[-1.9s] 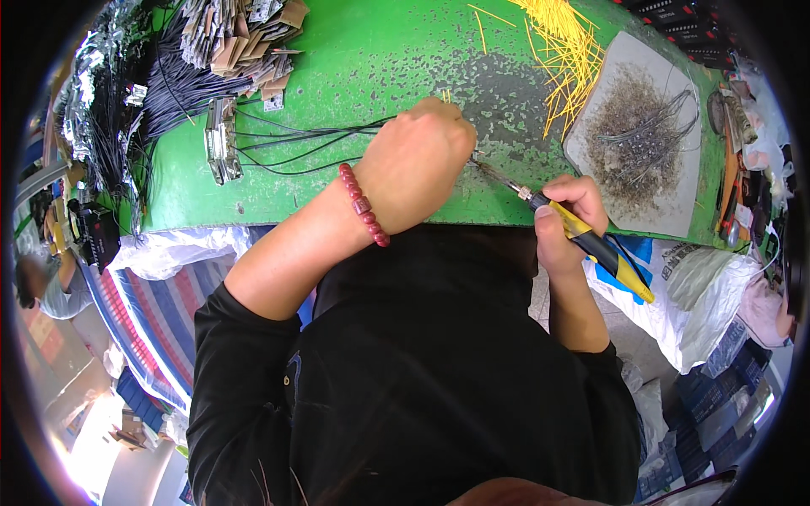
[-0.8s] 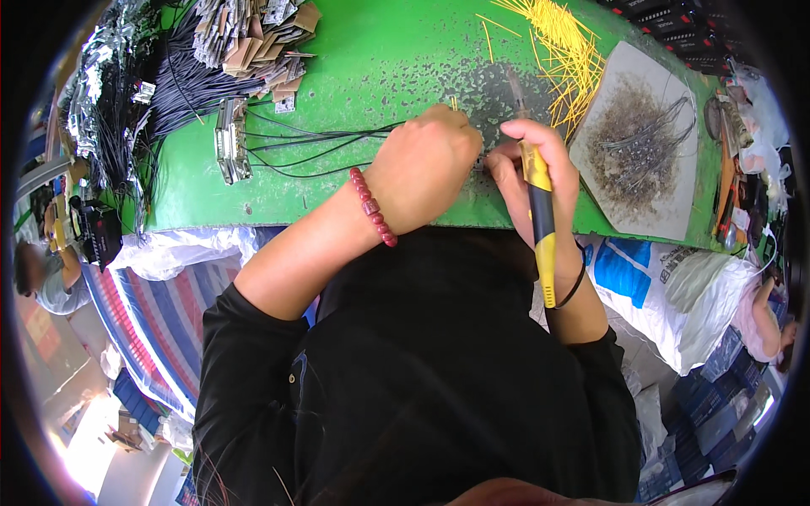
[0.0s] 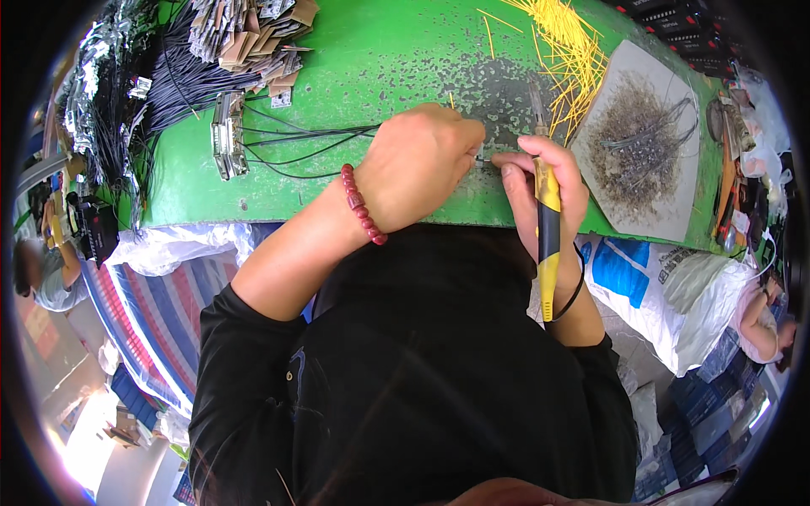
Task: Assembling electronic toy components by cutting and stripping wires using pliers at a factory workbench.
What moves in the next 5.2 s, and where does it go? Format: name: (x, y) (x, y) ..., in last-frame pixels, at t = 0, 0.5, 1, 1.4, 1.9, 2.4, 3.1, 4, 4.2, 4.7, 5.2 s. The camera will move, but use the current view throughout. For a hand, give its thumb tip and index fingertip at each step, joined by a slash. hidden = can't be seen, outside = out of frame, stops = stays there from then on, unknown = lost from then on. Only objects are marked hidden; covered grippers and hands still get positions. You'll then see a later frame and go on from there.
yellow and black soldering iron: (548, 202) (531, 193) (587, 214) (585, 228) (575, 229) (580, 229) (580, 231) (573, 228) (582, 232) (574, 215) (603, 218)
left hand: (466, 156)/(461, 149) (466, 160)/(460, 151) (456, 155)/(454, 152) (453, 154)/(450, 151) (453, 154)/(451, 151) (454, 155)/(450, 153) (455, 149)/(447, 146) (461, 146)/(450, 146) (460, 148)/(450, 147) (458, 146)/(447, 146) (434, 133)/(433, 115)
right hand: (506, 167)/(522, 138) (489, 162)/(497, 128) (576, 203)/(561, 148) (556, 209)/(570, 195) (531, 208)/(547, 196) (545, 209)/(561, 196) (540, 208)/(556, 196) (533, 203)/(550, 192) (547, 207)/(565, 197) (545, 194)/(552, 168) (583, 173)/(584, 157)

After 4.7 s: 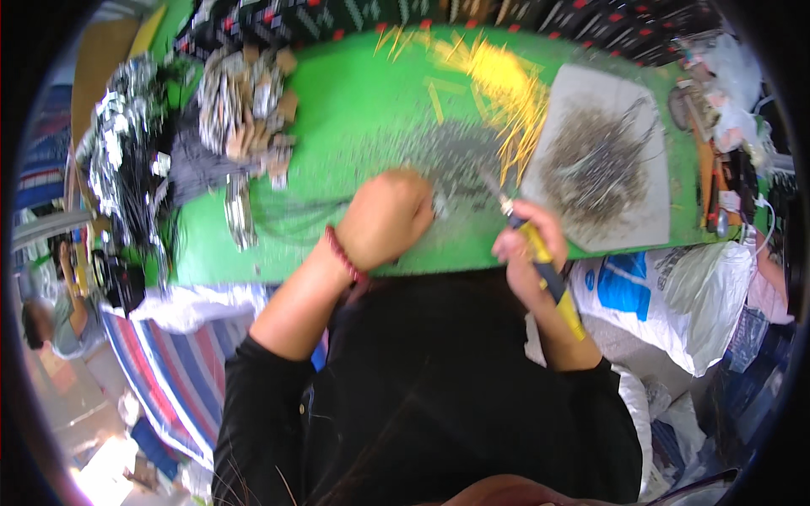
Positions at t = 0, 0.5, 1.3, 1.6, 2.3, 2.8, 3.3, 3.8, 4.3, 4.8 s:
yellow and black soldering iron: (535, 247) (567, 243) (557, 241) (558, 238) (592, 108) (478, 147) (434, 66) (495, 235) (505, 244) (504, 242)
black plastic toy housing: (120, 281) (120, 281) (108, 274) (102, 285) (422, 154) (418, 166) (357, 106) (373, 123) stops
left hand: (425, 207)/(416, 208) (398, 200)/(394, 185) (125, 277)/(105, 283) (112, 294)/(107, 299) (296, 277)/(295, 261) (361, 157)/(355, 100) (386, 181)/(404, 133) (427, 212)/(422, 208) (430, 211)/(424, 209) (432, 216)/(426, 214)
right hand: (504, 234)/(509, 209) (540, 206)/(538, 192) (521, 200)/(523, 183) (527, 207)/(528, 188) (507, 94)/(497, 33) (476, 110)/(467, 110) (420, 50)/(398, 42) (449, 205)/(460, 184) (461, 217)/(474, 194) (459, 215)/(471, 192)

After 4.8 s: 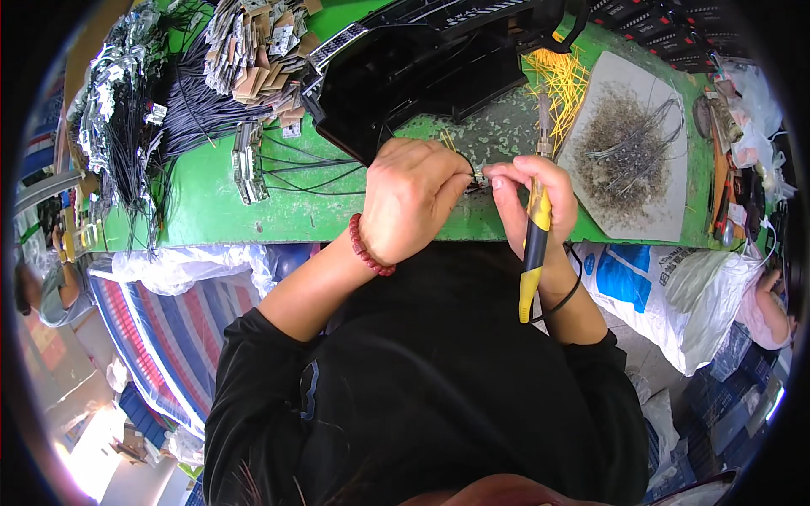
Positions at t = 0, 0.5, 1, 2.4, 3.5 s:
yellow and black soldering iron: (539, 215) (540, 214) (540, 224) (534, 220) (515, 203)
right hand: (493, 181)/(513, 159) (493, 180)/(511, 156) (498, 184)/(510, 172) (495, 191)/(506, 170) (489, 188)/(485, 161)

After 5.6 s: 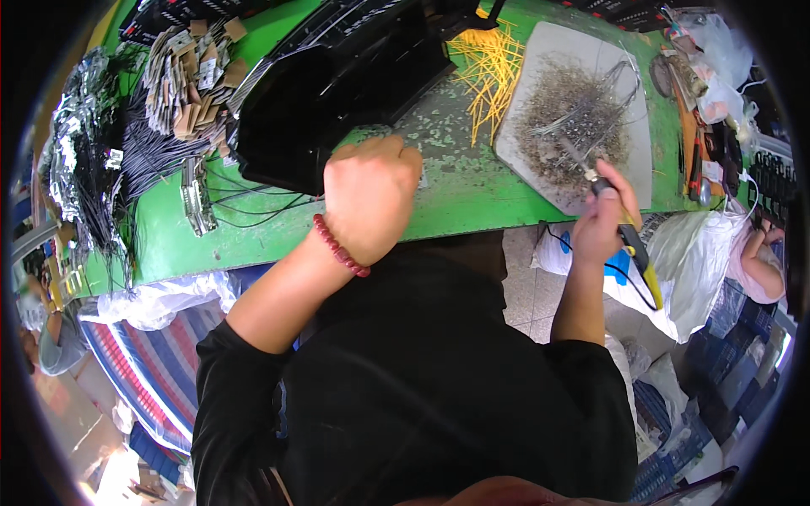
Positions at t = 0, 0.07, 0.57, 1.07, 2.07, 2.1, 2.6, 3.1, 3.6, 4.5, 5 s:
yellow and black soldering iron: (620, 221) (615, 216) (601, 216) (574, 226) (521, 227) (522, 227) (525, 224) (524, 224) (520, 225) stops
right hand: (608, 185)/(608, 156) (597, 185)/(602, 168) (572, 182)/(584, 177) (541, 202)/(553, 192) (480, 210)/(494, 196) (482, 210)/(497, 194) (487, 207)/(503, 193) (481, 207)/(496, 193) (472, 207)/(486, 193) (483, 210)/(500, 193) (479, 214)/(496, 196)

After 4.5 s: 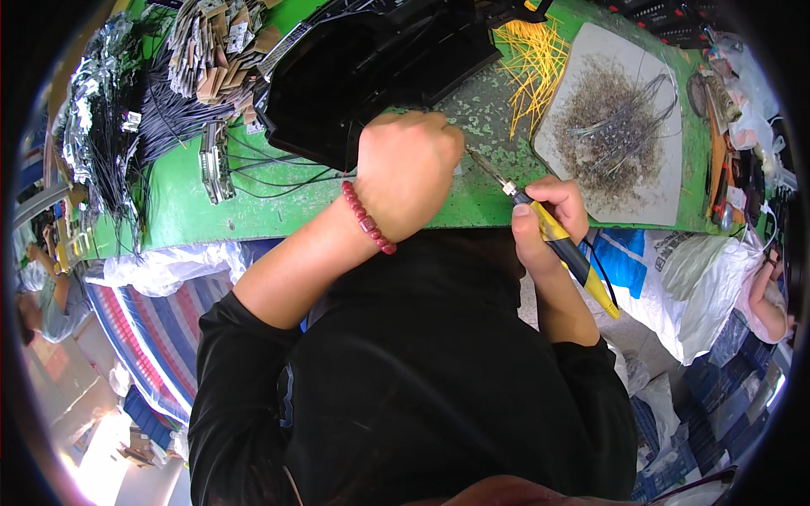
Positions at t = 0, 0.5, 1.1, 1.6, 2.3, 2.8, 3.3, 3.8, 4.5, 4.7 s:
yellow and black soldering iron: (552, 231) (546, 232) (540, 237) (542, 238) (544, 238) (552, 230) (547, 220) (522, 192) (496, 202) (495, 200)
small circuit board with black wires: (458, 164) (456, 161) (455, 163) (453, 164) (454, 162) (453, 162) (452, 162) (455, 156) (446, 142) (445, 140)
right hand: (512, 206)/(531, 190) (508, 210)/(526, 193) (500, 214)/(515, 199) (501, 215)/(518, 203) (501, 213)/(517, 200) (516, 210)/(535, 194) (511, 183)/(514, 157) (472, 158)/(485, 128) (473, 168)/(468, 162) (471, 169)/(469, 163)

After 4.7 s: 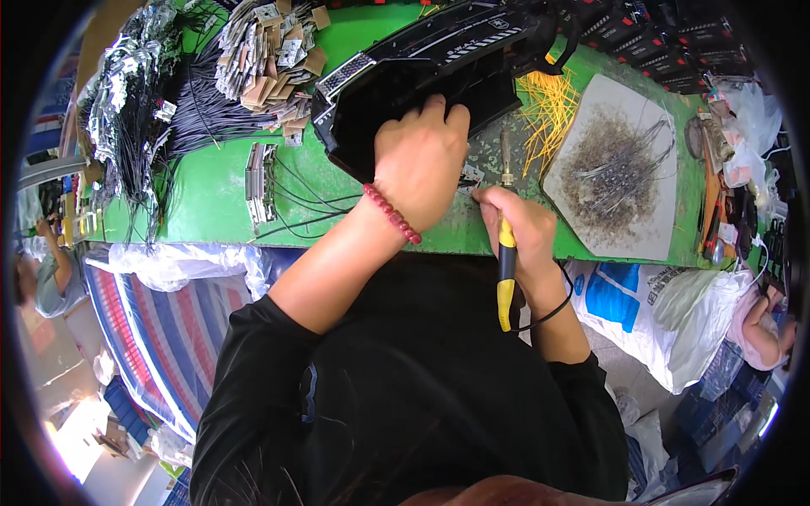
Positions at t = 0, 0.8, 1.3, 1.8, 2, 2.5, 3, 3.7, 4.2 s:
yellow and black soldering iron: (506, 231) (548, 229) (548, 237) (552, 232) (550, 236) (537, 233) (576, 252) (559, 256) (558, 255)
left hand: (454, 149)/(453, 122) (453, 190)/(450, 186) (468, 207)/(473, 192) (477, 205)/(472, 199) (471, 208)/(469, 201) (466, 198)/(466, 190) (463, 186)/(463, 180) stops
right hand: (487, 203)/(486, 197) (509, 199)/(523, 180) (495, 211)/(526, 183) (501, 220)/(532, 183) (496, 217)/(523, 185) (499, 206)/(512, 181) (557, 228)/(548, 210) (523, 233)/(535, 222) (524, 231)/(534, 221)

